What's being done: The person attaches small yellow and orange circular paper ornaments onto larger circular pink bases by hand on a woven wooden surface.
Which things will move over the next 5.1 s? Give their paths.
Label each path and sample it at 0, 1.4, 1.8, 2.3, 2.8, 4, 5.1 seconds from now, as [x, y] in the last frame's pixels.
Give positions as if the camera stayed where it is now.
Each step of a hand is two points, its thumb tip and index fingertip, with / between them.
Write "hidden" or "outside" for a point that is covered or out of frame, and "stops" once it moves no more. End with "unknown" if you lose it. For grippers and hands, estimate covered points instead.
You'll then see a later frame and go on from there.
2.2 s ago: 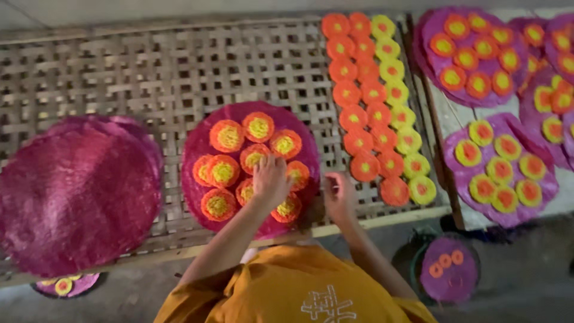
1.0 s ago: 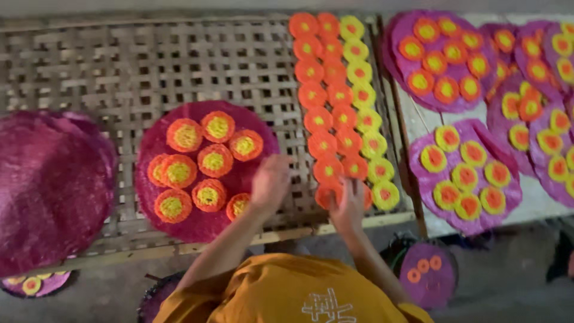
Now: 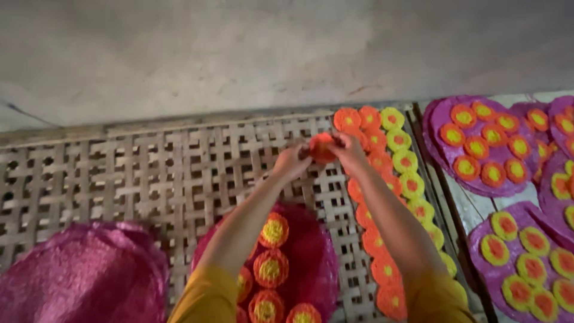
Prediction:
orange disc with yellow center: [323, 147] [331, 114] stops
orange disc with yellow center: [274, 230] [304, 208] [326, 144] [327, 140] [335, 136] stops
orange disc with yellow center: [271, 268] [271, 268] [271, 268] [271, 268] [272, 265] [340, 161] [342, 160]
orange disc with yellow center: [228, 237] [228, 237] [228, 237] [228, 237] [228, 237] [228, 237] [264, 238]
left hand: [310, 157]/[307, 149] [302, 221]/[291, 211] [315, 140]/[313, 133] [300, 173]/[301, 161] [269, 266]/[270, 253] [329, 161]/[331, 144] [270, 257]/[266, 246]
right hand: [328, 145]/[330, 139] [312, 209]/[302, 207] [334, 143]/[335, 133] [321, 163]/[323, 150] [297, 270]/[294, 255] [341, 160]/[347, 141] [282, 232]/[266, 240]

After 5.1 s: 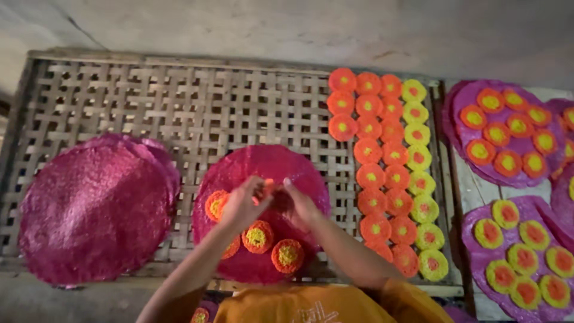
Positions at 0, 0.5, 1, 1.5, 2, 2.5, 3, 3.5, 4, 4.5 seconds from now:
orange disc with yellow center: [267, 188] [352, 152] [349, 151] [355, 146] stops
orange disc with yellow center: [288, 256] [288, 256] [288, 256] [295, 254] [345, 206] [350, 177] [359, 170] stops
orange disc with yellow center: [257, 237] [257, 237] [257, 237] [257, 237] [257, 237] [257, 237] [266, 240] [312, 252] [362, 202] [362, 192]
left hand: [271, 200]/[268, 191] [345, 150]/[345, 138] [319, 175]/[323, 163] [288, 259]/[286, 248] [341, 208]/[344, 193] [338, 176]/[343, 162] [260, 238]/[266, 217] [314, 255]/[308, 245] [350, 201]/[352, 190] [270, 209]/[279, 192]
right hand: [285, 183]/[269, 189] [359, 150]/[361, 141] [341, 166]/[346, 153] [303, 240]/[302, 234] [354, 204]/[349, 199] [363, 171]/[361, 158] [294, 240]/[290, 226] [320, 249]/[317, 241] [368, 199]/[372, 190] [319, 213]/[320, 199]

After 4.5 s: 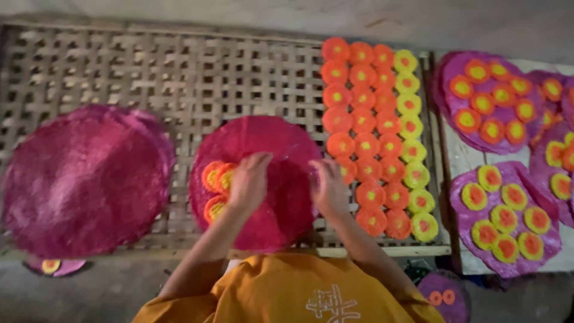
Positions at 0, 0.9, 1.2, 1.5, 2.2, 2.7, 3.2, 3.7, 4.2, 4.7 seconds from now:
orange disc with yellow center: [229, 179] [338, 188] [355, 184] [349, 187] [353, 186] stops
orange disc with yellow center: [213, 176] [213, 176] [213, 176] [213, 176] [203, 187] [339, 204] [358, 200] [352, 218] stops
orange disc with yellow center: [215, 210] [215, 210] [215, 210] [215, 210] [215, 210] [215, 210] [215, 210] [235, 204] [220, 184] [317, 63]
left hand: [262, 174]/[271, 158] [335, 186]/[336, 175] [351, 179]/[351, 167] [331, 166]/[331, 157] [210, 190]/[207, 182] [336, 201]/[337, 186] [349, 196]/[355, 186] [232, 207]/[241, 186] [219, 179]/[221, 172] [311, 51]/[309, 46]
right hand: [310, 177]/[312, 163] [346, 189]/[346, 180] [366, 180]/[369, 174] [353, 180]/[363, 169] [252, 198]/[253, 186] [351, 204]/[348, 197] [371, 202]/[383, 189] [276, 200]/[274, 185] [265, 178]/[258, 179] [325, 57]/[321, 52]

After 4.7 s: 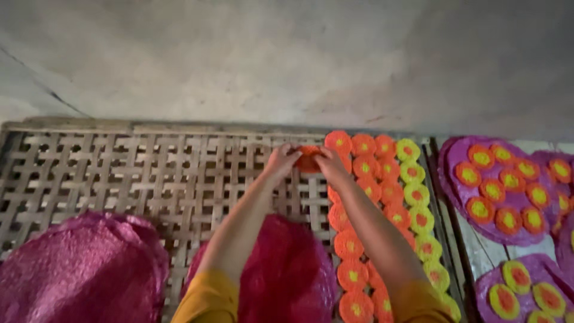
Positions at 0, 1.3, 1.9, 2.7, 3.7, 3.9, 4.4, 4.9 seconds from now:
orange disc with yellow center: [309, 159] [327, 128] stops
round magenta sheet: [262, 280] [238, 306] [42, 320] [98, 282] stops
yellow disc with orange center: hidden hidden [246, 281] [300, 229] [337, 150] stops
yellow disc with orange center: hidden hidden [257, 247] [257, 247] [257, 247] [268, 239] [298, 253] [334, 174]
left hand: [301, 152]/[299, 146] [177, 289]/[168, 280] outside [289, 239]/[298, 214] [285, 207]/[295, 191] [262, 241]/[271, 220] [299, 250]/[296, 231] [328, 173]/[328, 163]
right hand: [316, 156]/[312, 150] [260, 321]/[261, 298] [255, 322]/[262, 307] [307, 224]/[307, 215] [312, 194]/[315, 181] [294, 247]/[296, 236] [308, 247]/[300, 243] [345, 173]/[347, 161]

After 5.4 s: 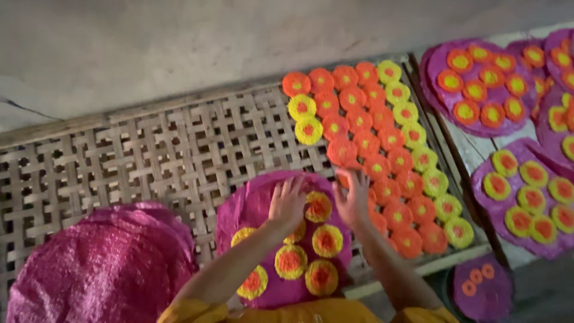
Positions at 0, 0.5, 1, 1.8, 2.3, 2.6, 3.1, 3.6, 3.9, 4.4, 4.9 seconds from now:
round purple-pink sheet: [283, 239] [283, 239] [283, 239] [289, 231] [211, 234] stops
yellow disc with orange center: [317, 206] [339, 200] [313, 151] [321, 156] stops
yellow disc with orange center: [327, 240] [327, 240] [327, 240] [327, 240] [259, 203] [258, 205] [339, 189] [333, 188] [329, 180] stops
yellow disc with orange center: [294, 231] [294, 231] [294, 231] [294, 231] [294, 231] [294, 231] [294, 231] [294, 231] [221, 212] [281, 208] [335, 197]
left hand: [303, 203]/[303, 189] [341, 207]/[334, 189] [304, 147]/[302, 142] [230, 213]/[224, 204] [221, 223]/[223, 208] [243, 227]/[252, 202] [331, 188]/[337, 177] [273, 193]/[272, 180] [202, 224]/[201, 210] [271, 227]/[258, 214] [324, 201]/[321, 193]
right hand: [334, 182]/[337, 174] [349, 203]/[342, 198] [320, 148]/[322, 138] [337, 213]/[339, 205] [259, 224]/[262, 213] [262, 208]/[262, 200] [344, 182]/[347, 175] [328, 192]/[330, 178] [247, 234]/[241, 218] [291, 203]/[282, 203] [346, 197]/[346, 186]

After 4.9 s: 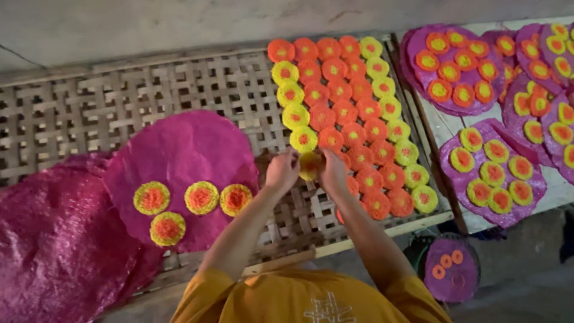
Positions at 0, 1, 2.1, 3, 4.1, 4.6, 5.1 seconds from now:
yellow disc with orange center: [236, 199] [277, 208] [317, 195] stops
yellow disc with orange center: [202, 197] [202, 197] [192, 209] [321, 217] hidden [332, 223] [332, 223]
yellow disc with orange center: [152, 197] [152, 197] [152, 197] [152, 197] [80, 227] [98, 206] [262, 64]
left hand: [297, 164]/[295, 156] [275, 216]/[269, 203] [195, 209]/[182, 192] [316, 220]/[313, 204] [75, 251]/[69, 232] [93, 219]/[85, 205] [250, 64]/[248, 56]
right hand: [318, 161]/[319, 151] [287, 204]/[275, 207] [262, 216]/[263, 204] [332, 221]/[329, 211] [105, 237]/[92, 234] [103, 199]/[104, 196] [268, 62]/[272, 54]

